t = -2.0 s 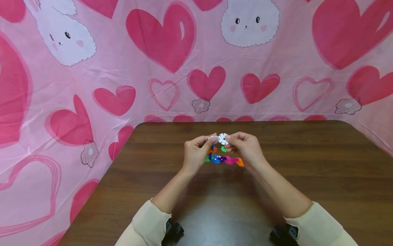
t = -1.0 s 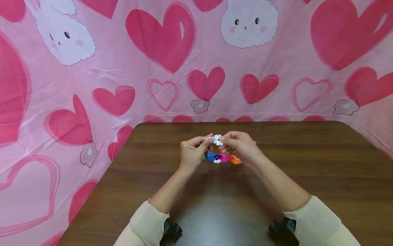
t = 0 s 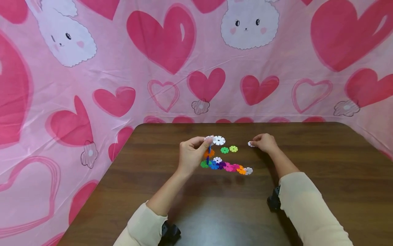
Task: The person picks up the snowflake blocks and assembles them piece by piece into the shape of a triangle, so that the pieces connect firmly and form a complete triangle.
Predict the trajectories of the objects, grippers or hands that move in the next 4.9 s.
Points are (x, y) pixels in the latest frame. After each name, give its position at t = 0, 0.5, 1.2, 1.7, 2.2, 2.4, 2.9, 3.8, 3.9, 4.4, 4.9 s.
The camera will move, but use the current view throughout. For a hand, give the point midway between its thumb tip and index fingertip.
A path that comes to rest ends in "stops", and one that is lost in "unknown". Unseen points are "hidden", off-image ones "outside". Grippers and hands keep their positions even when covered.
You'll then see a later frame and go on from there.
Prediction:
multicolored snowflake block assembly: (214, 165) (215, 165) (212, 166) (212, 167) (214, 168) (215, 168) (218, 170) (218, 169) (217, 169) (209, 172) (203, 176)
white snowflake block: (219, 141) (220, 141) (218, 141) (218, 142) (220, 144) (222, 146) (225, 147) (222, 147) (220, 147) (212, 149) (207, 150)
gray snowflake block: (251, 143) (251, 143) (245, 142) (242, 145) (236, 148) (235, 147) (234, 147) (231, 147) (228, 147) (222, 147) (217, 150)
left hand: (212, 141) (214, 142) (211, 141) (211, 143) (213, 146) (215, 147) (218, 148) (221, 143) (224, 146) (220, 150) (215, 151)
right hand: (253, 142) (253, 144) (249, 142) (246, 145) (242, 149) (240, 148) (238, 149) (233, 149) (231, 150) (227, 145) (227, 140)

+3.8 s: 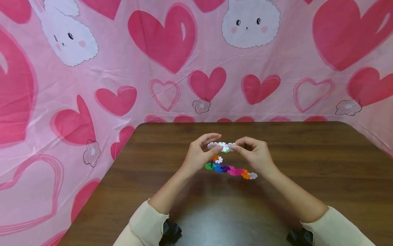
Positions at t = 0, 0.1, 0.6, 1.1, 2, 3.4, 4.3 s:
multicolored snowflake block assembly: (218, 168) (217, 168) (209, 171) (204, 175) (205, 174) (206, 170) (209, 165)
white snowflake block: (223, 146) (220, 146) (212, 148) (207, 150) (208, 150) (209, 147) (209, 151)
gray snowflake block: (232, 146) (229, 146) (222, 146) (217, 149) (217, 149) (219, 147) (218, 150)
left hand: (222, 143) (224, 145) (221, 149) (216, 150) (216, 151) (218, 149) (218, 152)
right hand: (234, 148) (232, 149) (227, 144) (228, 140) (235, 148) (234, 144) (231, 152)

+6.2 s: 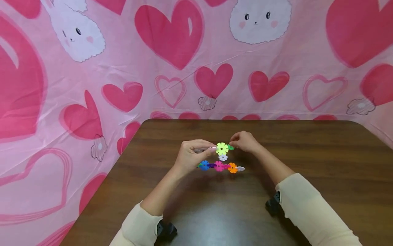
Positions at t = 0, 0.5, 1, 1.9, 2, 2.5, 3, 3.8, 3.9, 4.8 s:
multicolored snowflake block assembly: (205, 165) (205, 166) (205, 165) (206, 167) (206, 167) (207, 168) (207, 168) (206, 168) (208, 169) (210, 177)
green snowflake block: (231, 147) (231, 146) (230, 144) (239, 148) (239, 150) (236, 151) (235, 151) (231, 154) (230, 155) (232, 150)
right hand: (231, 144) (231, 147) (232, 144) (245, 151) (244, 152) (241, 154) (240, 154) (237, 158) (236, 158) (238, 153)

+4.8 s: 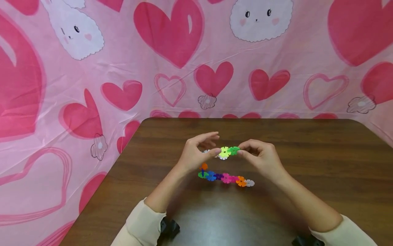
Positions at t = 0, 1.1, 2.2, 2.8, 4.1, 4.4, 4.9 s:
multicolored snowflake block assembly: (211, 176) (202, 176) (201, 177) (201, 177) (202, 172) (202, 171) (207, 172)
yellow-green snowflake block: (224, 152) (205, 147) (204, 147) (206, 148) (213, 153) (213, 154) (215, 149)
green snowflake block: (233, 150) (213, 145) (212, 146) (214, 147) (220, 150) (221, 150) (223, 146)
white snowflake block: (223, 158) (223, 158) (223, 155) (228, 152) (230, 149) (231, 150) (231, 146)
left hand: (221, 144) (212, 147) (210, 147) (213, 148) (222, 154) (223, 155) (224, 150)
right hand: (239, 152) (228, 147) (225, 157) (231, 151) (235, 148) stops

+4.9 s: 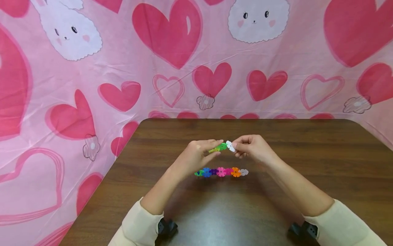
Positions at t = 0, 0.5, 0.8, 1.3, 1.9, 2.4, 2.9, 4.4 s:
multicolored snowflake block assembly: (206, 172) (203, 170) (205, 173) (208, 181) (204, 173) (203, 172) (205, 170) (213, 163)
green snowflake block: (222, 146) (220, 147) (219, 147) (220, 148) (215, 144) (218, 146) (222, 147) (198, 124)
white snowflake block: (230, 146) (230, 145) (229, 145) (230, 146) (231, 141) (228, 144) (228, 146) (203, 116)
left hand: (223, 150) (221, 150) (221, 150) (221, 151) (216, 148) (220, 150) (222, 150) (196, 125)
right hand: (233, 147) (233, 145) (233, 145) (233, 146) (236, 141) (231, 144) (231, 146) (248, 136)

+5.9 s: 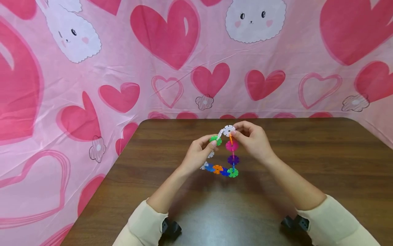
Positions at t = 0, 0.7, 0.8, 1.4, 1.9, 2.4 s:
multicolored snowflake block assembly: (225, 171) (234, 170) (235, 170) (227, 171) (217, 174) (216, 177)
white snowflake block: (211, 154) (212, 166) (212, 168) hidden hidden hidden
white snowflake block: (220, 134) (222, 140) stops
left hand: (218, 140) (224, 143) stops

